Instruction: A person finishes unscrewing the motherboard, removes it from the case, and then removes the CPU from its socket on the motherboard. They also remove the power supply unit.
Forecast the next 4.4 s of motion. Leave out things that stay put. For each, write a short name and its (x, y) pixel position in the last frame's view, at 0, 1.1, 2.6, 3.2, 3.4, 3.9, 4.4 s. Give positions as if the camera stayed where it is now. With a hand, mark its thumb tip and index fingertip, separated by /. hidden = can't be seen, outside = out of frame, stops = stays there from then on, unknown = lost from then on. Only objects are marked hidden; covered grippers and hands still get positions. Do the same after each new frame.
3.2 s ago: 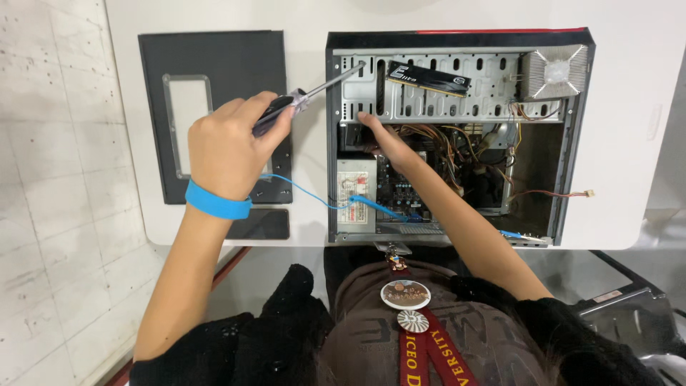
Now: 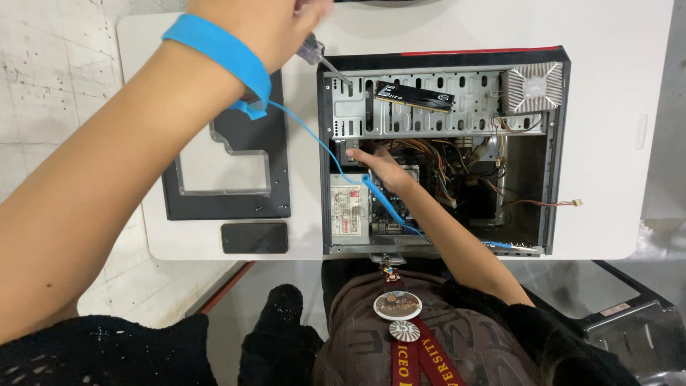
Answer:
screwdriver with dark handle: hidden (319, 49) (282, 130) (294, 113) (345, 76) (388, 81) (234, 98)

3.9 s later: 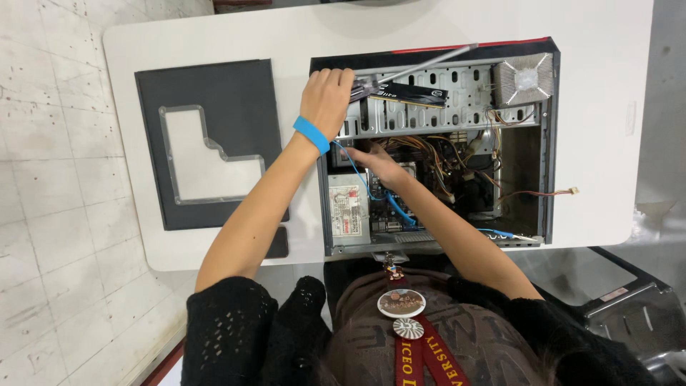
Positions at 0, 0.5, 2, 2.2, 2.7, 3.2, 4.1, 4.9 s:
screwdriver with dark handle: (382, 81) (228, 105) (299, 152) (303, 154) (296, 162) stops
hard drive with green circuit board: (347, 155) (347, 154) (397, 163) (435, 182) (321, 236) (225, 225) (222, 181) (230, 181)
left hand: (334, 89)/(350, 83) (258, 129)/(248, 129) (309, 179)/(294, 177) (316, 180)/(299, 175) (271, 223)/(300, 204) (197, 251)/(221, 232) (200, 215)/(210, 213) (195, 239)/(199, 234)
right hand: (344, 157)/(371, 150) (352, 160)/(367, 154) (429, 183)/(429, 173) (468, 195)/(456, 178) (380, 273)/(319, 219) (279, 227)/(215, 187) (524, 185)/(522, 163) (567, 208)/(558, 183)

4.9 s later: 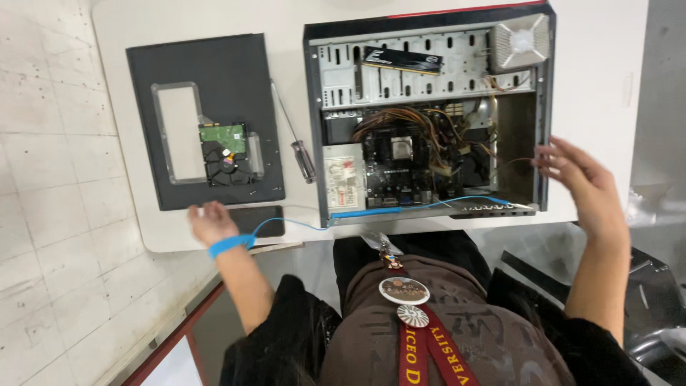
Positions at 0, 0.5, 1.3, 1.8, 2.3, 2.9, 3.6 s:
gray power supply with cables: (344, 179) (344, 179) (344, 179) (343, 178) (343, 171) (361, 164) (357, 139)
left hand: (189, 214)/(193, 211) outside/(154, 363) (335, 299)/(324, 285) (332, 240)/(301, 240) (347, 218)/(311, 218) (398, 194)/(354, 156) (392, 154)/(344, 115)
right hand: (559, 168)/(552, 144) (455, 211)/(428, 191) (412, 216)/(412, 229) (333, 175)/(347, 139) (339, 167)/(348, 141) (361, 166)/(362, 137) (384, 144)/(365, 163)

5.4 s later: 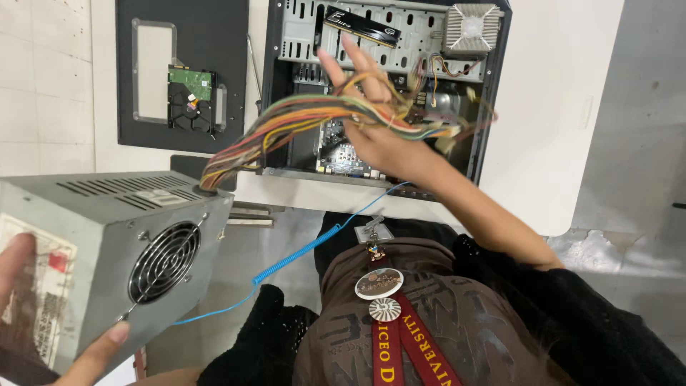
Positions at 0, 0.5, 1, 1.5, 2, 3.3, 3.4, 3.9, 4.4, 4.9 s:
gray power supply with cables: (113, 263) (377, 173) (578, 154) (539, 129) (520, 113) (531, 115) stops
left hand: (125, 332)/(30, 247) (374, 248)/(342, 142) (578, 189)/(600, 122) (512, 160)/(552, 133) (503, 135)/(537, 119) outside outside (86, 134)/(98, 132) (243, 121)/(244, 117) (273, 136)/(256, 122)
right hand: (340, 110)/(329, 61) (614, 139)/(680, 60) outside (521, 213)/(564, 206) (504, 198)/(500, 188) (214, 239)/(205, 266) (209, 218)/(201, 225) (198, 223)/(199, 229) (292, 196)/(312, 205) (407, 161)/(400, 155)

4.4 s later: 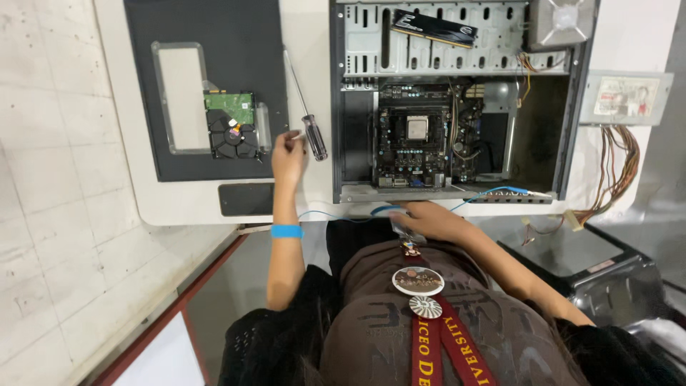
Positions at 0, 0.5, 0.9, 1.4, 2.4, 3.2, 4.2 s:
thin internal case wire bundle: (457, 131) (457, 131) (458, 133) (495, 103) (479, 120) (479, 125) (500, 116)
left hand: (301, 138)/(299, 133) (328, 147)/(307, 133) (333, 142)/(309, 131) (328, 144)/(314, 133) (328, 144)/(314, 133) (330, 152)/(309, 146) (317, 164)/(309, 157)
right hand: (385, 219)/(395, 220) (512, 170)/(496, 161) (437, 145)/(479, 120) (492, 121)/(513, 115) (479, 119)/(498, 128) (499, 155)/(490, 151) (515, 145)/(498, 141)

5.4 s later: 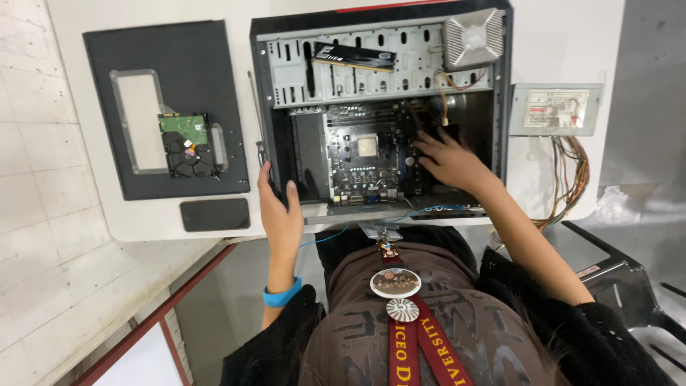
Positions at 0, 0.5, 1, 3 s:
gray power supply with cables: (555, 109) (555, 109) (555, 109) (458, 161)
left hand: (288, 189)/(266, 169) (227, 200)/(200, 182) (245, 197)/(241, 204) (466, 247)/(397, 173)
right hand: (422, 166)/(417, 151) (551, 137)/(531, 151) (548, 165)/(573, 145) outside/(683, 183)

